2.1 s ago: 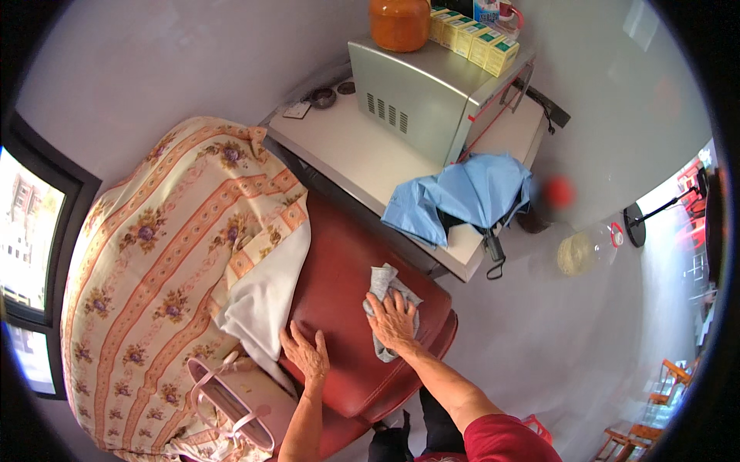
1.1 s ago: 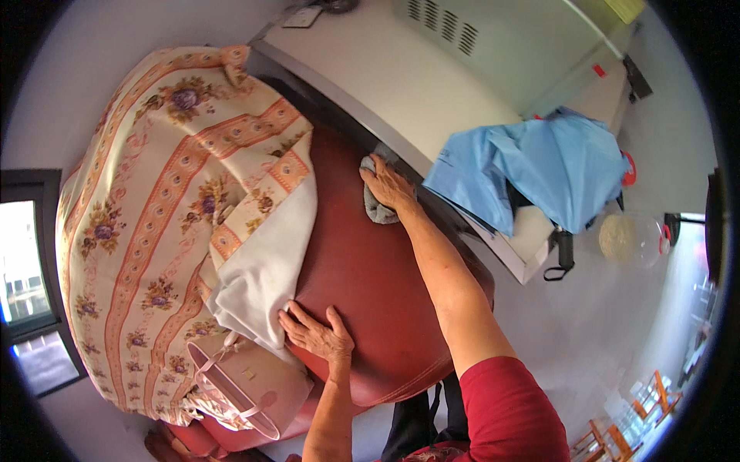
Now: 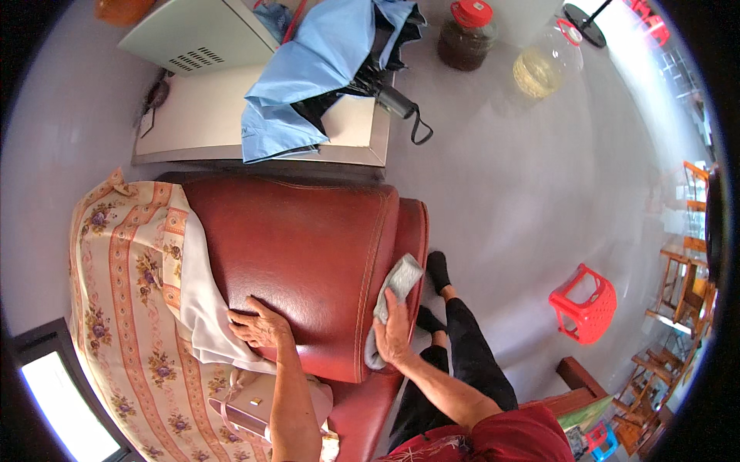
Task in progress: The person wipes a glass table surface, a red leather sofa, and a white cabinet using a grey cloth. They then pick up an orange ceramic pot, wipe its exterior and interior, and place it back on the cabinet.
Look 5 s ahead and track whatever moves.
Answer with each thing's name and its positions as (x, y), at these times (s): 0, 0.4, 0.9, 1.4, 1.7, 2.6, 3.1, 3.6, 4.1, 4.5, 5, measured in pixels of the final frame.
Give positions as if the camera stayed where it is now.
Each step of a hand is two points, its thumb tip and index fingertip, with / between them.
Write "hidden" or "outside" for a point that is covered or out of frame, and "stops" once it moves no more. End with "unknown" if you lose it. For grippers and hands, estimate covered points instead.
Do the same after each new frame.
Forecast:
grey cloth: (393, 300) (410, 239) (428, 215) (429, 269) (415, 355) (395, 382) (312, 282) (272, 230) (341, 308) (480, 279) (490, 54)
left hand: (249, 297)/(227, 314) (247, 300)/(225, 316) (244, 308)/(224, 322) (246, 301)/(223, 315) (245, 299)/(224, 314) (256, 296)/(232, 312) (260, 300)/(235, 314) (263, 302)/(238, 316) (267, 298)/(237, 315) (288, 317)/(253, 319) (263, 148)/(252, 176)
right hand: (376, 318)/(388, 288) (401, 253)/(401, 231) (414, 208)/(414, 205) (425, 260)/(413, 257) (409, 331)/(412, 327) (372, 367)/(362, 351) (291, 269)/(278, 252) (255, 225)/(245, 208) (332, 327)/(313, 324) (467, 263)/(456, 252) (486, 42)/(479, 29)

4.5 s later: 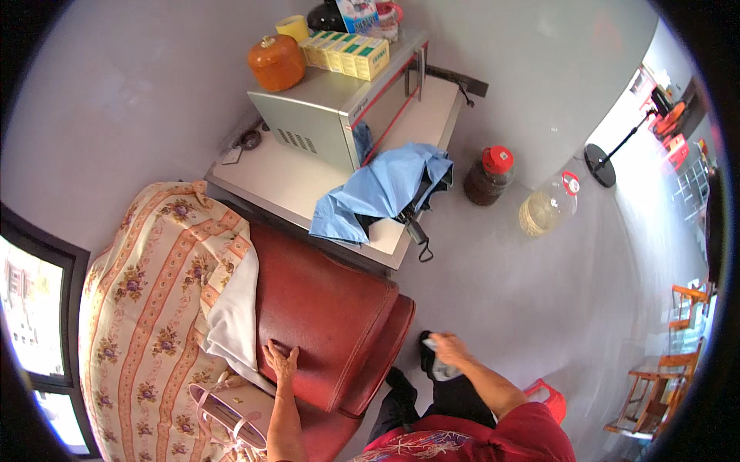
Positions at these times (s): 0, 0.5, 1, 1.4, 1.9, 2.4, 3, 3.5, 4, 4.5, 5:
grey cloth: (442, 360) (496, 206) (443, 217) (442, 260) (465, 267) (481, 302) (443, 296) (395, 234) (357, 202) (318, 178) (358, 206)
light blue folding umbrella: (382, 192) (382, 192) (382, 205) (389, 220) (362, 265) (255, 336) (256, 328) (243, 329) stops
left hand: (294, 346)/(264, 338) (330, 228)/(310, 241) (386, 207)/(348, 229) (411, 213)/(379, 220) (365, 279)/(347, 289) (254, 345)/(235, 340) (267, 341)/(239, 345) (319, 315)/(293, 307) (308, 284)/(285, 278) (297, 268)/(274, 263) (296, 270)/(274, 265)
right hand: (436, 347)/(430, 338) (495, 196)/(495, 184) (424, 197)/(418, 188) (419, 244)/(417, 245) (454, 263)/(444, 261) (472, 293)/(468, 288) (433, 285)/(431, 272) (391, 226)/(390, 205) (350, 207)/(344, 189) (313, 180)/(308, 165) (348, 217)/(345, 192)

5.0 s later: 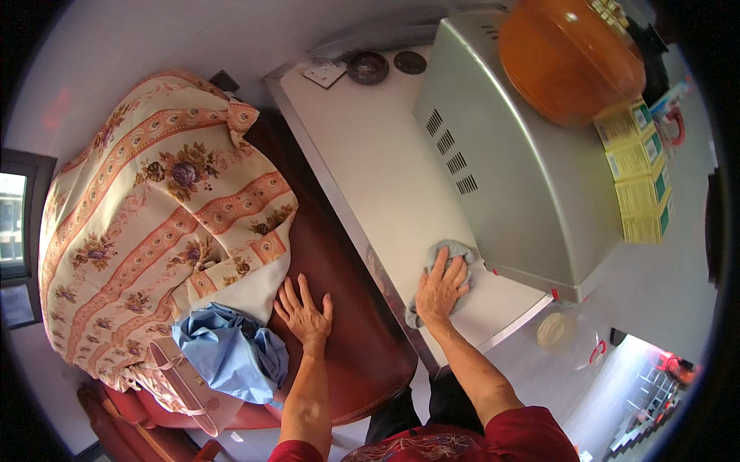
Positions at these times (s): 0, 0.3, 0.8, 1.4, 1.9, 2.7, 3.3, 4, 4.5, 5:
grey cloth: (444, 275) (406, 199) (378, 132) (381, 260) (321, 144) (403, 296) (432, 311) (386, 138) (428, 236) (484, 278)
right hand: (423, 274)/(443, 248) (388, 197)/(404, 169) (359, 134)/(354, 112) (369, 274)/(354, 263) (305, 157)/(297, 149) (395, 320)/(394, 311) (438, 330)/(434, 315) (382, 151)/(381, 127) (418, 258)/(430, 229) (473, 296)/(486, 272)

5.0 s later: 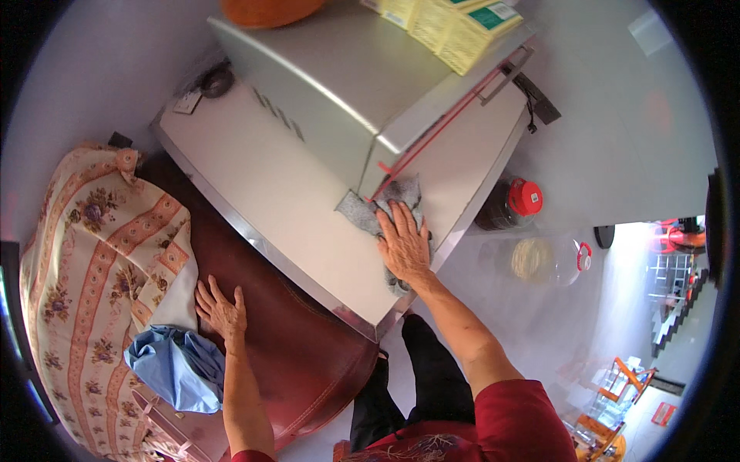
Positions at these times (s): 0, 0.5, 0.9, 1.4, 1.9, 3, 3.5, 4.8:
grey cloth: (387, 219) (434, 176) (472, 140) (503, 123) (463, 202) (481, 132) (419, 189) (429, 229)
left hand: (237, 288)/(211, 277) (325, 264)/(291, 267) (323, 268)/(289, 272) (323, 266)/(288, 272) (325, 256)/(288, 264) (327, 264)/(292, 270) (324, 255)/(287, 264) (401, 258)/(361, 231)
right hand: (385, 242)/(385, 212) (415, 192)/(417, 168) (458, 147)/(461, 126) (492, 126)/(507, 118) (451, 214)/(471, 204) (468, 131)/(476, 114) (399, 196)/(406, 171) (458, 216)/(446, 218)

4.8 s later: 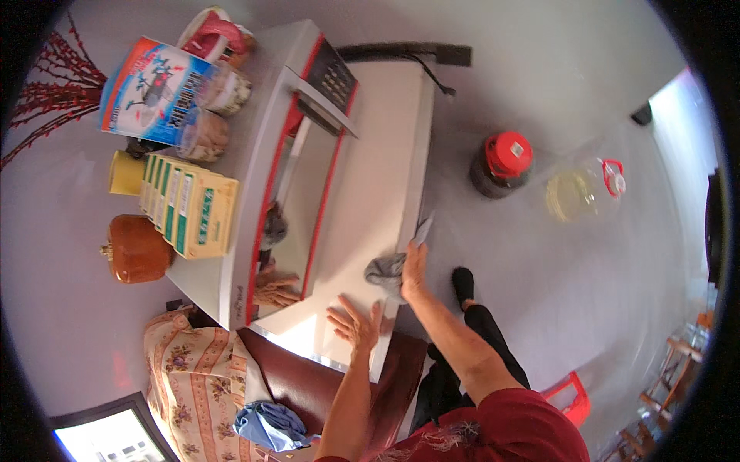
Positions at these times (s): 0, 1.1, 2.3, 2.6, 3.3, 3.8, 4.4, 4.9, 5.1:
grey cloth: (394, 268) (404, 309) (203, 261) (215, 292) (207, 280) (178, 246) (239, 255) (274, 279) (229, 254)
left hand: (380, 305)/(340, 297) (384, 308)/(351, 297) (209, 234)/(180, 226) (221, 260)/(194, 249) (203, 279)/(204, 276) (173, 249)/(176, 249) (233, 257)/(244, 255) (269, 277)/(272, 268) (228, 256)/(231, 253)
right hand: (413, 243)/(415, 242) (400, 316)/(391, 310) (309, 303)/(289, 293) (320, 277)/(305, 274) (211, 271)/(198, 271) (233, 274)/(215, 265) stops

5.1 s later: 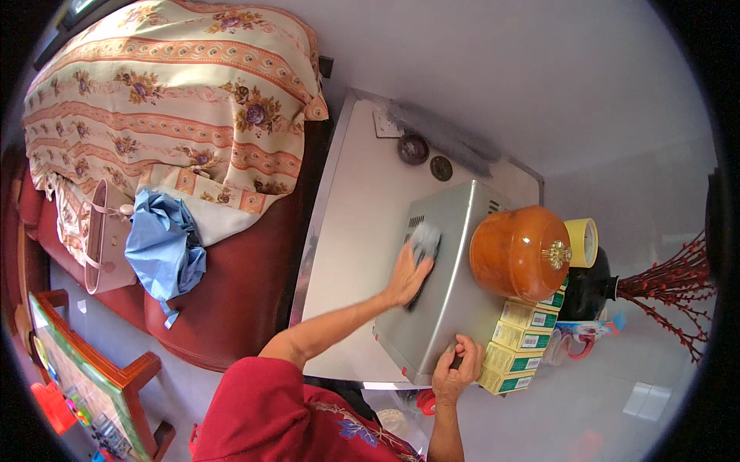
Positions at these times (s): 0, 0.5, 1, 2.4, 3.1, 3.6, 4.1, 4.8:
grey cloth: (423, 249) (400, 252) (402, 310) (447, 324) (454, 320) (459, 325) (459, 319) (454, 335)
orange ceramic pot with lid: (520, 254) (520, 254) (520, 254) (516, 253) (345, 336) (355, 343) (359, 338) (367, 349)
left hand: (428, 263)/(417, 239) (409, 246)/(399, 238) (409, 320)/(397, 297) (503, 280)/(539, 202) (355, 353)/(342, 311) (355, 360)/(363, 328) (364, 346)/(371, 329) (378, 345)/(378, 331)
right hand: (451, 352)/(459, 338) (456, 353)/(462, 341) (450, 341)/(456, 333) (430, 336)/(457, 320) (438, 331)/(463, 315) (450, 338)/(473, 319) (454, 331)/(479, 312) (443, 343)/(469, 325)

